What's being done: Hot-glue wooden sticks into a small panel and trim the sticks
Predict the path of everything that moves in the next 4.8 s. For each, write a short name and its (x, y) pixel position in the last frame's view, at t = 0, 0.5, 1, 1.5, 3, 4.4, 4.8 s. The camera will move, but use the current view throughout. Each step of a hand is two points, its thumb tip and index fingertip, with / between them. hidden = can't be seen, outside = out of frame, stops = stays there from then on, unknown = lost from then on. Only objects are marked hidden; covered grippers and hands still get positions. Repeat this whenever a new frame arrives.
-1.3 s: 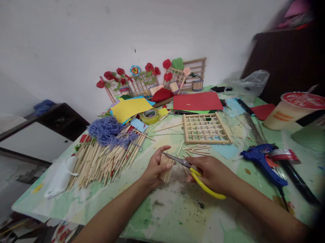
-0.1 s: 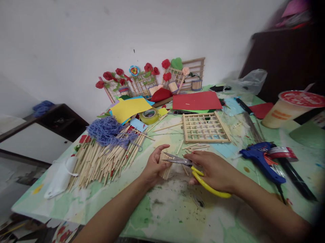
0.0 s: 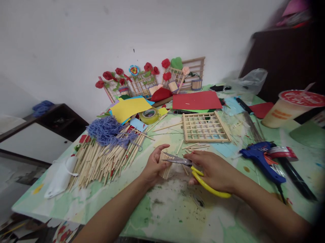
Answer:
scissors with yellow and red handles: (196, 170) (195, 169) (195, 170) (195, 170) (197, 156) stops
small panel of wooden sticks: (166, 165) (165, 165) (166, 165) (166, 166) hidden (156, 144) (157, 146)
right hand: (188, 183)/(184, 161) (187, 182)/(184, 162) (188, 178)/(186, 163) (188, 175)/(190, 171) (194, 158)/(196, 155) stops

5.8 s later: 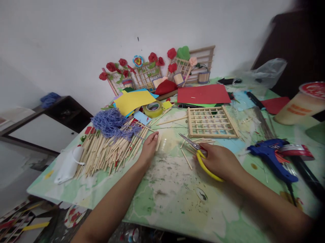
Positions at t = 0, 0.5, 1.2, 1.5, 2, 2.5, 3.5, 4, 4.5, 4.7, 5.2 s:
scissors with yellow and red handles: (200, 153) (200, 153) (200, 153) (200, 153) (199, 153) (199, 153) (200, 154) (199, 153) (199, 153) (199, 153) (204, 146)
small panel of wooden sticks: (159, 142) (160, 143) (161, 141) (159, 141) (159, 145) (158, 143) (159, 143) (161, 142) (164, 149) (160, 151) (159, 146)
left hand: (158, 135)/(159, 133) (162, 162)/(164, 132) (166, 157)/(164, 129) (166, 153)/(163, 129) (164, 150)/(168, 135) (164, 147)/(161, 128) (162, 142)/(160, 130) (164, 143)/(162, 134) (164, 142)/(167, 135) (163, 142)/(166, 133) (166, 158)/(165, 131)
right hand: (197, 155)/(199, 152) (197, 156)/(200, 153) (197, 155)/(200, 153) (197, 156)/(201, 154) (197, 156)/(200, 153) (196, 156)/(200, 153) (196, 156)/(201, 153) (196, 156)/(201, 153) (196, 156)/(201, 153) (196, 156)/(200, 153) (200, 149)/(202, 146)

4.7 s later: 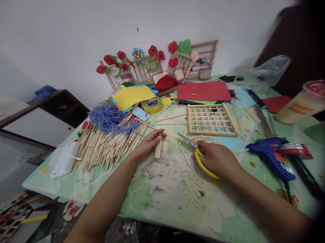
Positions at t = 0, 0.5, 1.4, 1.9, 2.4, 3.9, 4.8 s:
scissors with yellow and red handles: (198, 151) (203, 143) (211, 124) (219, 127) stops
small panel of wooden sticks: (158, 147) (158, 141) (164, 136) (166, 136) (170, 134) stops
blue hot glue gun: (269, 153) (269, 153) (269, 153) (269, 153) (269, 153) (265, 149) (270, 146)
single short wooden stick: hidden hidden hidden hidden hidden (176, 137) (182, 141)
left hand: (162, 138)/(165, 130) (164, 155)/(164, 127) (171, 153)/(167, 128) (172, 155)/(168, 128) (188, 148)/(192, 147) (171, 137)/(171, 137) (175, 139)/(176, 139)
right hand: (194, 153)/(199, 150) (199, 146)/(201, 143) (217, 123)/(215, 118) (210, 142)/(209, 147) (200, 149)/(197, 152) (260, 156)/(270, 155) (262, 153)/(277, 148)

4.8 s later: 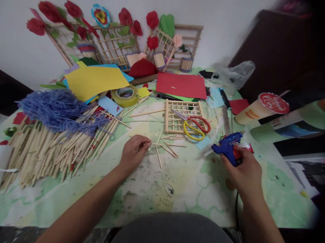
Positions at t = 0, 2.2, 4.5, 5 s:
blue hot glue gun: (228, 147) (273, 167) (206, 137) (206, 137)
left hand: (149, 143)/(151, 142) (223, 107)/(215, 113) unknown
right hand: (221, 154)/(232, 148) (271, 176)/(259, 158) unknown

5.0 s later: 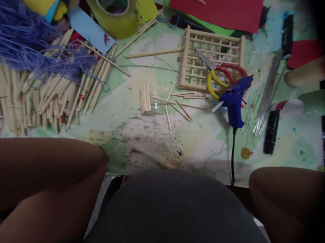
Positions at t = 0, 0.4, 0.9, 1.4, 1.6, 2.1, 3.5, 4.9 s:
blue hot glue gun: (235, 99) (235, 99) (226, 100) (244, 103) (217, 125) (197, 125) (193, 131) (198, 128)
single short wooden stick: (164, 100) (164, 100) (161, 104) (158, 103) (159, 104) (159, 101) (161, 106) (161, 103)

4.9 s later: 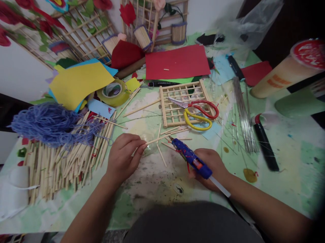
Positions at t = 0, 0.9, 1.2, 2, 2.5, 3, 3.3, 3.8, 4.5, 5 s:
blue hot glue gun: (191, 158) (190, 164) (192, 163) (192, 161) (191, 161) (192, 158) (192, 156) (194, 154) (190, 164) (188, 167)
single short wooden stick: (157, 140) (159, 142) (159, 142) (159, 142) (160, 142) (158, 142) (158, 142) (157, 142) (159, 144) (164, 144)
left hand: (145, 145)/(146, 143) (149, 148)/(150, 145) (149, 148)/(150, 146) (149, 148)/(149, 146) (149, 148)/(150, 147) (148, 148)/(149, 147) (148, 148)/(148, 146) (145, 147)/(147, 145) (150, 149)/(151, 147) (152, 150)/(153, 149)
right hand: (185, 170)/(195, 171) (185, 177)/(190, 171) (187, 174)/(192, 171) (186, 173)/(191, 169) (186, 173)/(192, 169) (188, 169)/(192, 168) (188, 166)/(194, 167) (188, 163)/(195, 164) (187, 174)/(194, 174) (185, 178)/(192, 178)

